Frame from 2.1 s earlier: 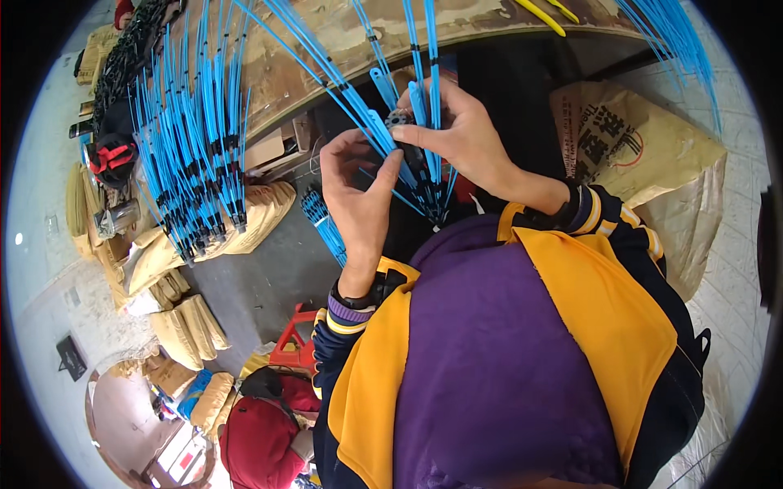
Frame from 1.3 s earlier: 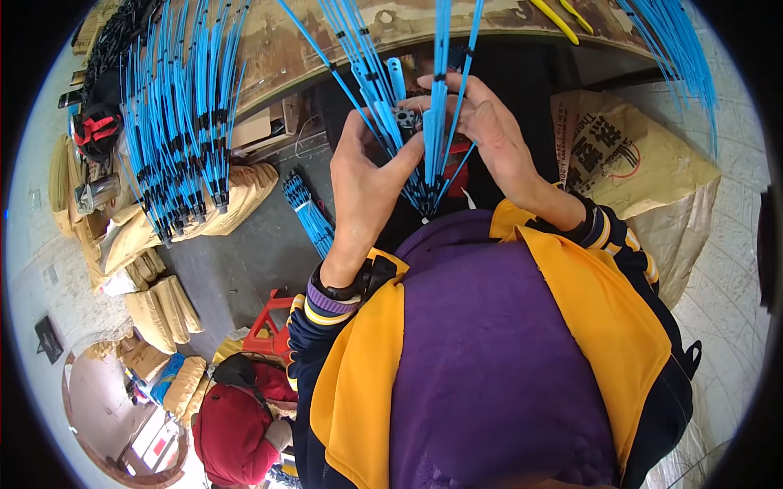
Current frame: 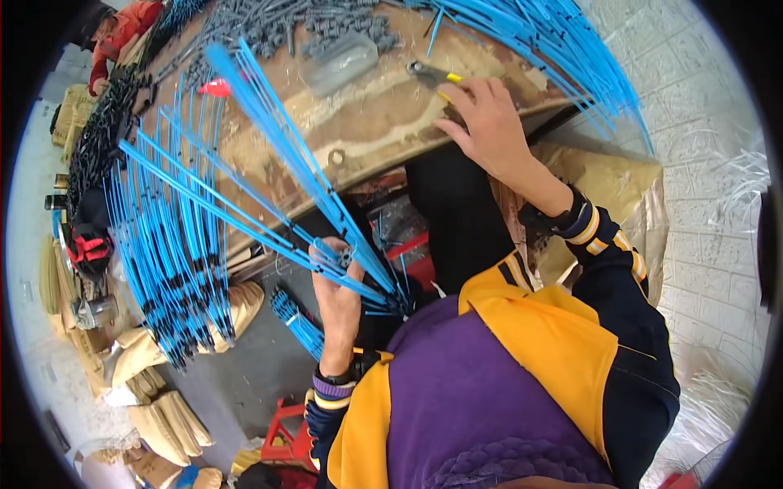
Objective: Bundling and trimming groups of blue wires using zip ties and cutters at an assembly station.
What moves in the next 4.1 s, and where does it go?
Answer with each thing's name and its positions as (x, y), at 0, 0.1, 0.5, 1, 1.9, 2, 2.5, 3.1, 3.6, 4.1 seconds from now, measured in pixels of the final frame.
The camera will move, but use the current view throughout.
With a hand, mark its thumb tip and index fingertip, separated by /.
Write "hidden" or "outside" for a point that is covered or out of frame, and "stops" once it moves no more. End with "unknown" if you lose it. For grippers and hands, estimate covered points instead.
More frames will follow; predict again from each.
blue umbrella rib assembly with grey hub: (321, 235) (319, 229) (342, 268) (373, 299) (364, 302) (362, 300) (361, 303) (366, 269) (360, 269) (356, 281)
yellow-handled cutters: (445, 79) (451, 85) (447, 203) (440, 280) (434, 274) (433, 278) (411, 283) (430, 275) (424, 274) (423, 282)
left hand: (357, 260)/(347, 245) (353, 257)/(346, 247) (366, 273)/(357, 261) (407, 305)/(395, 275) (406, 304)/(392, 269) (401, 301)/(385, 266) (406, 307)/(386, 269) (403, 289)/(390, 255) (399, 289)/(389, 253) (390, 293)/(379, 263)
right hand: (445, 121)/(451, 96) (452, 96)/(460, 73) (442, 214)/(430, 209) (452, 272)/(417, 263) (455, 255)/(423, 247) (451, 260)/(420, 252) (430, 254)/(396, 251) (439, 272)/(423, 238) (447, 274)/(432, 246) (433, 289)/(442, 285)

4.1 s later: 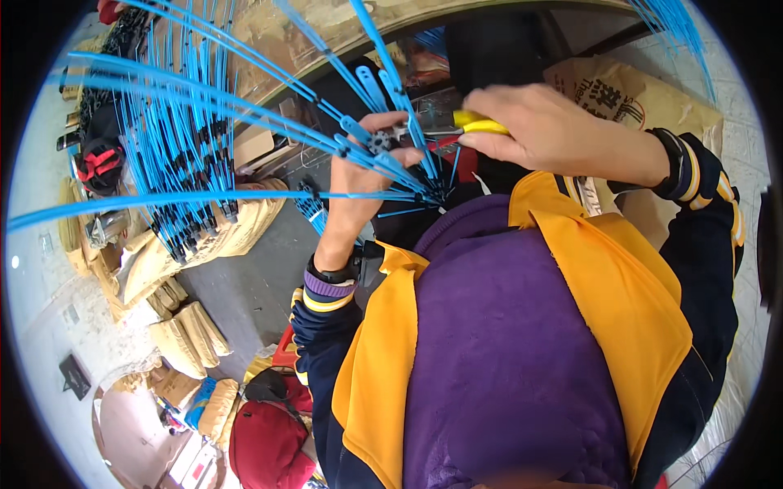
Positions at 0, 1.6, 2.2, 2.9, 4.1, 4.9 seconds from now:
blue umbrella rib assembly with grey hub: (379, 139) (167, 168) hidden hidden hidden hidden
yellow-handled cutters: (462, 127) (418, 78) outside outside stops
left hand: (419, 156)/(408, 120) (124, 136)/(126, 147) (89, 236)/(84, 231) (520, 154)/(536, 143) (460, 137)/(473, 130) (303, 138)/(320, 114)
right hand: (474, 150)/(483, 154) (418, 74)/(417, 89) outside unknown

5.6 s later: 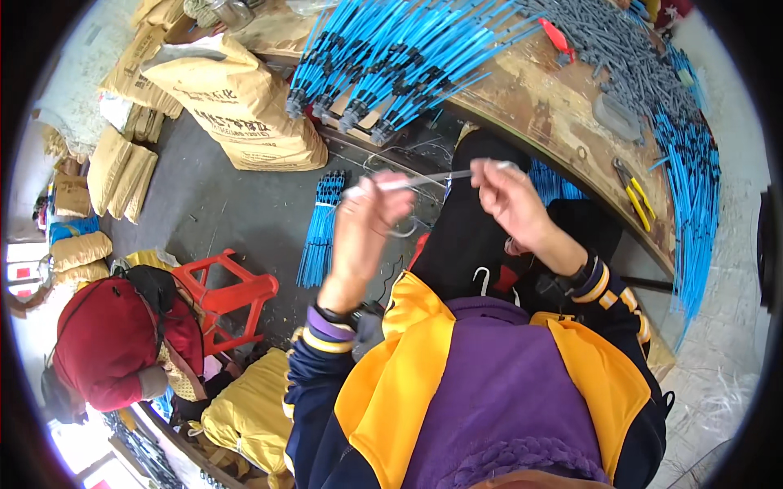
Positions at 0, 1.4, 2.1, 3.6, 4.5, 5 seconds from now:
bundle of blue umbrella rib assemblies: (391, 59) (391, 59) (480, 145) (463, 156) (462, 87) outside
white plastic tie strap: (428, 178) (463, 87) (511, 200) (501, 210) (491, 179) (549, 80)
left hand: (369, 177)/(400, 175) (380, 87)/(376, 102) (447, 173)/(442, 188) (457, 189)/(470, 182) (457, 145)/(479, 141) (523, 5)/outside
right hand: (492, 165)/(472, 168) (496, 92)/(487, 108) (571, 184)/(559, 196) (542, 175)/(529, 174) (549, 152)/(534, 155) (614, 56)/(600, 49)

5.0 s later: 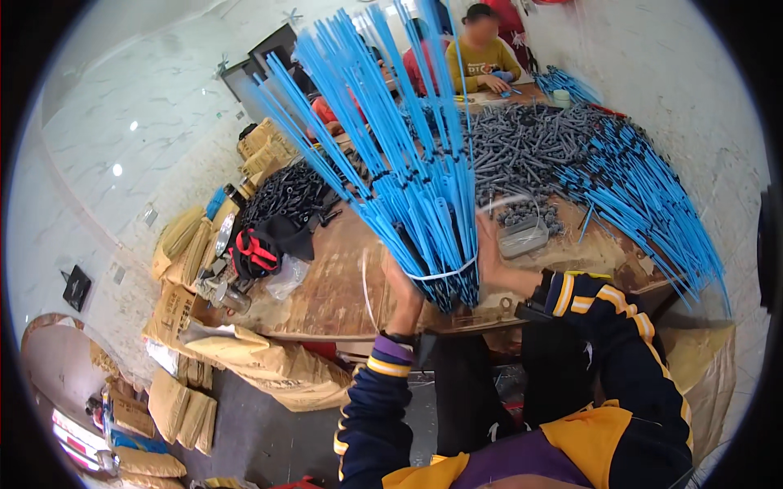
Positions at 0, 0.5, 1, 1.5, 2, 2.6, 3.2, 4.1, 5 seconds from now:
bundle of blue umbrella rib assemblies: (410, 196) (332, 332) outside outside (425, 472) (435, 386) (462, 435) (497, 424) (468, 427)
white plastic tie strap: (440, 275) (467, 343) (531, 433) (509, 441) (516, 439) (490, 398) (475, 426) (502, 401) (460, 444)
left hand: (386, 236)/(392, 220) (407, 291)/(425, 295) (482, 416)/(486, 445) (492, 421)/(515, 429) (471, 406)/(490, 424) (485, 414)/(495, 418) (491, 464)/(489, 462) (493, 408)/(492, 404) (430, 406)/(439, 404)
right hand: (471, 203)/(459, 210) (485, 302)/(480, 303) (528, 440)/(521, 445) (490, 400)/(493, 404) (544, 452)/(554, 454) (503, 379)/(498, 384) (491, 441)/(486, 436) (519, 416)/(524, 411) (513, 448)/(510, 451)

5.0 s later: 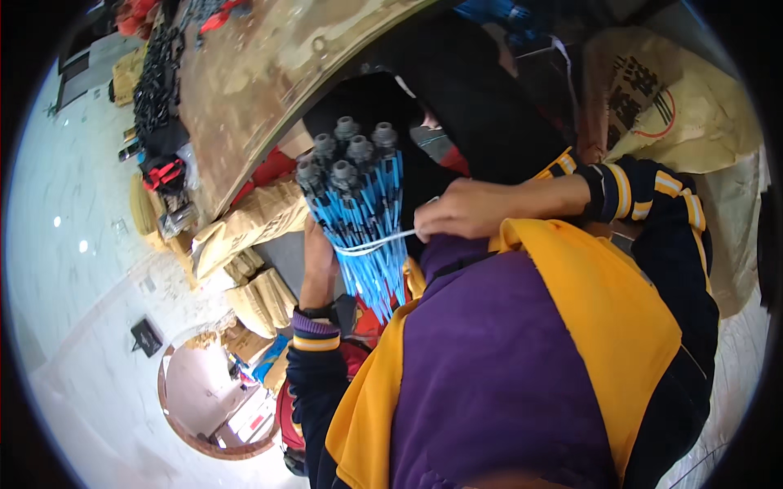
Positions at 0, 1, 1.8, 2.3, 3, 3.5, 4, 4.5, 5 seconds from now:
bundle of blue umbrella rib assemblies: (361, 226) (415, 216) (420, 228) (401, 223) (391, 219) (401, 212) stops
white plastic tie strap: (371, 244) (416, 175) (403, 139) (410, 163) (382, 159) (414, 165) (411, 166) (420, 171) (412, 162)
left hand: (330, 207)/(340, 197) (399, 187)/(397, 173) (446, 167)/(454, 175) (396, 134)/(406, 148) (392, 178)/(393, 182) (396, 172)/(392, 171) (390, 156)/(388, 162) (414, 162)/(410, 163) (407, 156)/(401, 157)
right hand: (430, 237)/(433, 239) (387, 133)/(387, 125) (403, 130)/(410, 133) (393, 110)/(405, 117) (403, 193)/(391, 190) (416, 151)/(416, 158) (436, 169)/(442, 164) (404, 156)/(413, 160) (428, 169)/(424, 162)

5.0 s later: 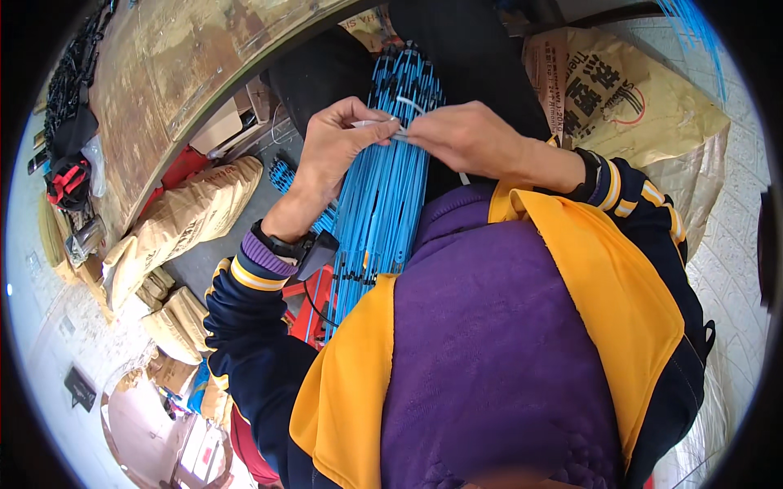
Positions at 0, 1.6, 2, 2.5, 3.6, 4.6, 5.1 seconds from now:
bundle of blue umbrella rib assemblies: (382, 196) (375, 198) (394, 18) (456, 1) (456, 1) hidden hidden
small red tool: outside outside outside outside outside (129, 5) (59, 260)
left hand: (393, 126)/(384, 127) (306, 153)/(294, 110) (397, 152)/(403, 97) (427, 177)/(442, 153) (376, 76)/(391, 63) (140, 39)/(140, 27) (62, 210)/(63, 201)
right hand: (419, 142)/(415, 133) (416, 148)/(372, 179) (477, 22)/outside (477, 101)/(467, 99) unknown

